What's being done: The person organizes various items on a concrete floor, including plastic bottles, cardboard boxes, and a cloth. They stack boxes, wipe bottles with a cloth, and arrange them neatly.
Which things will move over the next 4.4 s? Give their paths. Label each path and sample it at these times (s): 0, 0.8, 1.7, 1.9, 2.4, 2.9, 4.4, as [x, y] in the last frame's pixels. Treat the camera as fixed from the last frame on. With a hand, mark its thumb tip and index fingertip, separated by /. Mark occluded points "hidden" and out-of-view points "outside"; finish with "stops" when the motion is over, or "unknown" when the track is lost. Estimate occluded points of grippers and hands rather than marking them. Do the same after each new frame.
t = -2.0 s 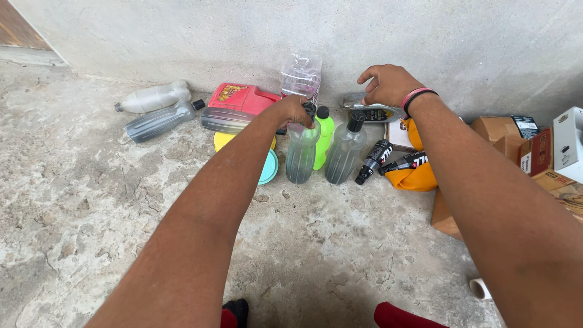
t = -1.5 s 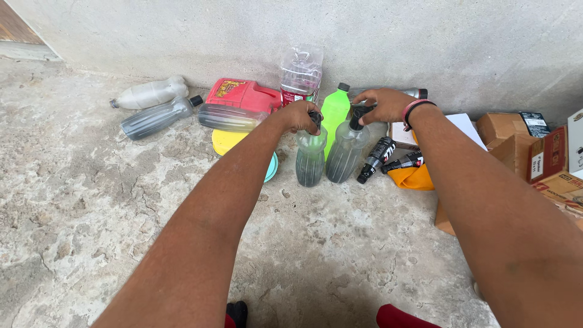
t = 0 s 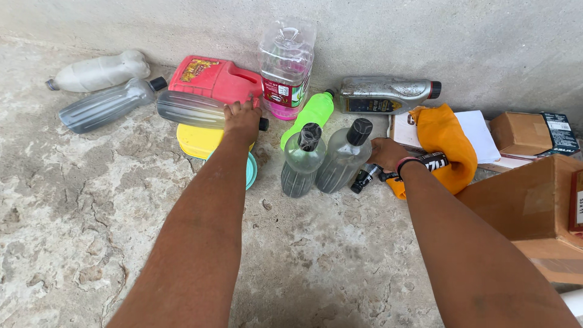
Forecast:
grey ribbed plastic bottle with black cap: [343, 159] [343, 159] [343, 159] [343, 159] hidden hidden [371, 178]
grey ribbed plastic bottle with black cap: [202, 111] [198, 115] [207, 221] [277, 323] outside outside outside
left hand: [252, 122]/[257, 114] [245, 120]/[248, 100] [246, 143]/[248, 116] [313, 171]/[317, 138] [340, 207]/[347, 179] [336, 199]/[355, 176] [320, 212]/[338, 155]
right hand: [365, 161]/[368, 152] [360, 156]/[361, 146] [438, 119]/[437, 89] [438, 130]/[433, 99] [378, 187]/[363, 158] [376, 201]/[360, 172] [383, 193]/[369, 164]

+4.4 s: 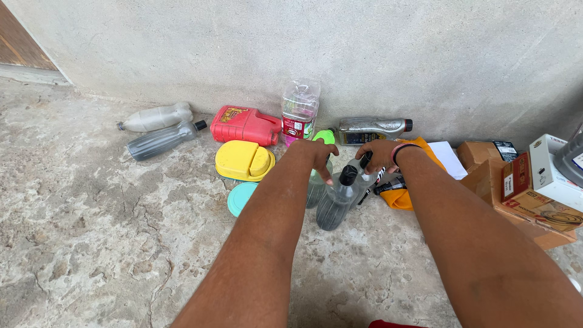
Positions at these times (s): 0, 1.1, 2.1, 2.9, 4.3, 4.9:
grey ribbed plastic bottle with black cap: [315, 187] [324, 185] [336, 183] [326, 183] [329, 172] [316, 175]
grey ribbed plastic bottle with black cap: [363, 180] hidden [371, 207] [364, 196] [366, 170] [341, 154]
left hand: [326, 187]/[335, 152] [329, 174]/[336, 163] [339, 177]/[350, 168] [339, 167]/[344, 153] [347, 143]/[335, 131] [319, 153]/[323, 142]
right hand: [367, 175]/[357, 160] [364, 184]/[344, 172] [368, 184]/[352, 172] [373, 170]/[359, 160] [368, 122]/[367, 121] [337, 118]/[335, 115]

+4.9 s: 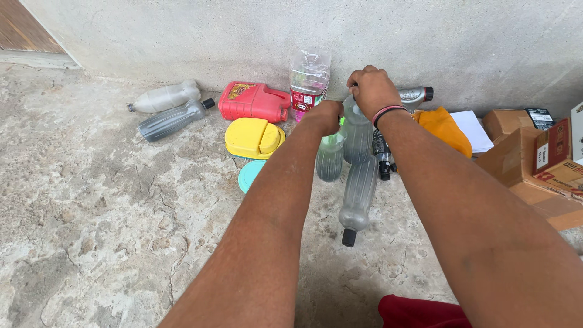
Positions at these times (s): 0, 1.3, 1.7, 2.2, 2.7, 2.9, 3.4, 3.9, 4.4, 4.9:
grey ribbed plastic bottle with black cap: [331, 153] [341, 128] [379, 134] [413, 121] [412, 117] [413, 115] [408, 111] [368, 119] [364, 124] [371, 124]
grey ribbed plastic bottle with black cap: [358, 130] [388, 145] [415, 177] [433, 175] [431, 169] [434, 169] [430, 166] [398, 168] [391, 168] [400, 169]
grey ribbed plastic bottle with black cap: [359, 194] [359, 194] [359, 194] [359, 194] [376, 197] [376, 194] [353, 155] [360, 147] [355, 152] [351, 155]
left hand: [334, 129]/[338, 117] [370, 76]/[369, 39] [412, 72]/[397, 41] [298, 221]/[308, 194] [312, 217]/[311, 205] [316, 218]/[314, 207] [349, 120]/[339, 108] [347, 121]/[347, 108] [346, 128]/[351, 112] [351, 123]/[368, 102]
right hand: [353, 90]/[351, 87] [370, 92]/[376, 74] [389, 106]/[396, 85] [415, 107]/[431, 82] [420, 104]/[434, 80] [422, 106]/[435, 79] [417, 105]/[428, 79] [377, 119]/[378, 94] [383, 128]/[372, 109] [389, 123]/[376, 106]

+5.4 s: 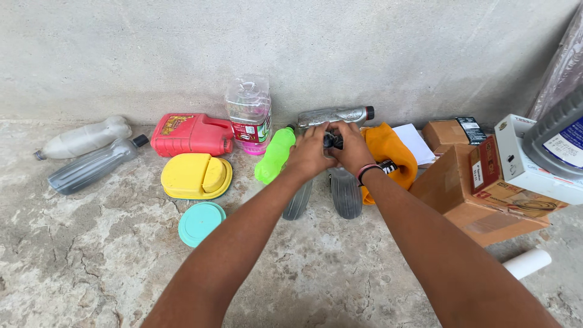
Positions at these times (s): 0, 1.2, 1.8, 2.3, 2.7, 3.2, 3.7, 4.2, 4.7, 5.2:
grey ribbed plastic bottle with black cap: [345, 190] [343, 183] [336, 216] [345, 183] [344, 195] [331, 180] [316, 184] [315, 186] [316, 191] [329, 204]
grey ribbed plastic bottle with black cap: [299, 196] [303, 211] [293, 247] [304, 206] [304, 212] [298, 208] [267, 196] [268, 196] [275, 203] [272, 201]
left hand: [335, 168]/[325, 124] [345, 161]/[333, 137] [332, 190]/[320, 167] [345, 161]/[332, 136] [335, 164]/[330, 142] [315, 160]/[320, 141] [298, 160]/[299, 140] [304, 163]/[302, 132] [304, 181]/[304, 149] [308, 166]/[305, 151]
right hand: [329, 153]/[331, 127] outside outside unknown

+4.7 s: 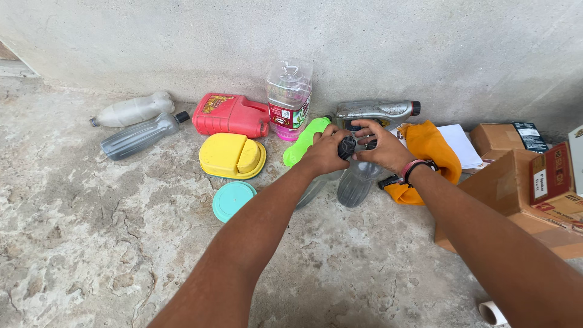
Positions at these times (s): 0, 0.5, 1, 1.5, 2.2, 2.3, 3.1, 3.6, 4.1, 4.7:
grey ribbed plastic bottle with black cap: hidden hidden hidden [362, 174] [360, 163] [359, 162] [367, 166] stops
grey ribbed plastic bottle with black cap: [358, 179] [369, 194] [373, 195] [401, 209] [391, 178] [387, 177] [394, 176] [391, 177] [383, 178] [386, 200]
grey ribbed plastic bottle with black cap: [314, 187] [311, 185] [321, 184] [324, 183] [323, 188] [322, 187] [315, 181] [341, 183] [339, 210] [341, 199]
left hand: [346, 168]/[349, 135] [352, 153]/[351, 138] [355, 164]/[358, 134] [368, 157]/[355, 135] [376, 139]/[366, 124] [374, 141]/[365, 124] [346, 154]/[331, 121] [350, 199]/[333, 163] [327, 246]/[315, 206] [344, 238]/[317, 206]
right hand: [354, 159]/[353, 124] [360, 155]/[365, 121] [364, 154]/[366, 130] [375, 157]/[386, 152] [375, 140]/[379, 119] [372, 144]/[377, 120] [397, 162]/[410, 116] [392, 162]/[395, 124] [379, 168]/[378, 149] [363, 236]/[350, 231]

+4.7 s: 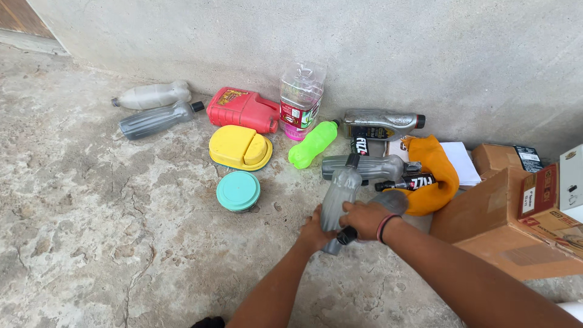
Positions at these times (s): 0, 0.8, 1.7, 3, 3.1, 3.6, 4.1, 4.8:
grey ribbed plastic bottle with black cap: [369, 168] [359, 188] [351, 209] stops
grey ribbed plastic bottle with black cap: [384, 208] [418, 236] stops
grey ribbed plastic bottle with black cap: [340, 202] [389, 237] stops
orange cloth: [434, 175] [434, 175] [415, 151] [395, 153] [406, 150] [399, 120] [385, 101] [325, 98]
silver oil bottle: [381, 124] [381, 124] [381, 124] [381, 124] [381, 124] [375, 117] [365, 111] [320, 147]
small black Fizz bottle: [360, 147] [360, 147] [341, 150] [339, 172] stops
left hand: [339, 237]/[316, 205] [365, 182]/[357, 172] [340, 171]/[342, 158] [356, 152]/[356, 147] [351, 150]/[352, 143] [349, 126]/[355, 110] [341, 132]/[345, 111] [325, 150]/[332, 103]
right hand: [357, 235]/[345, 230] [440, 186]/[428, 168] [416, 175]/[420, 170] [411, 152]/[410, 138] [426, 150]/[428, 139] [414, 117]/[424, 112] [394, 100]/[404, 95] [340, 121]/[330, 97]

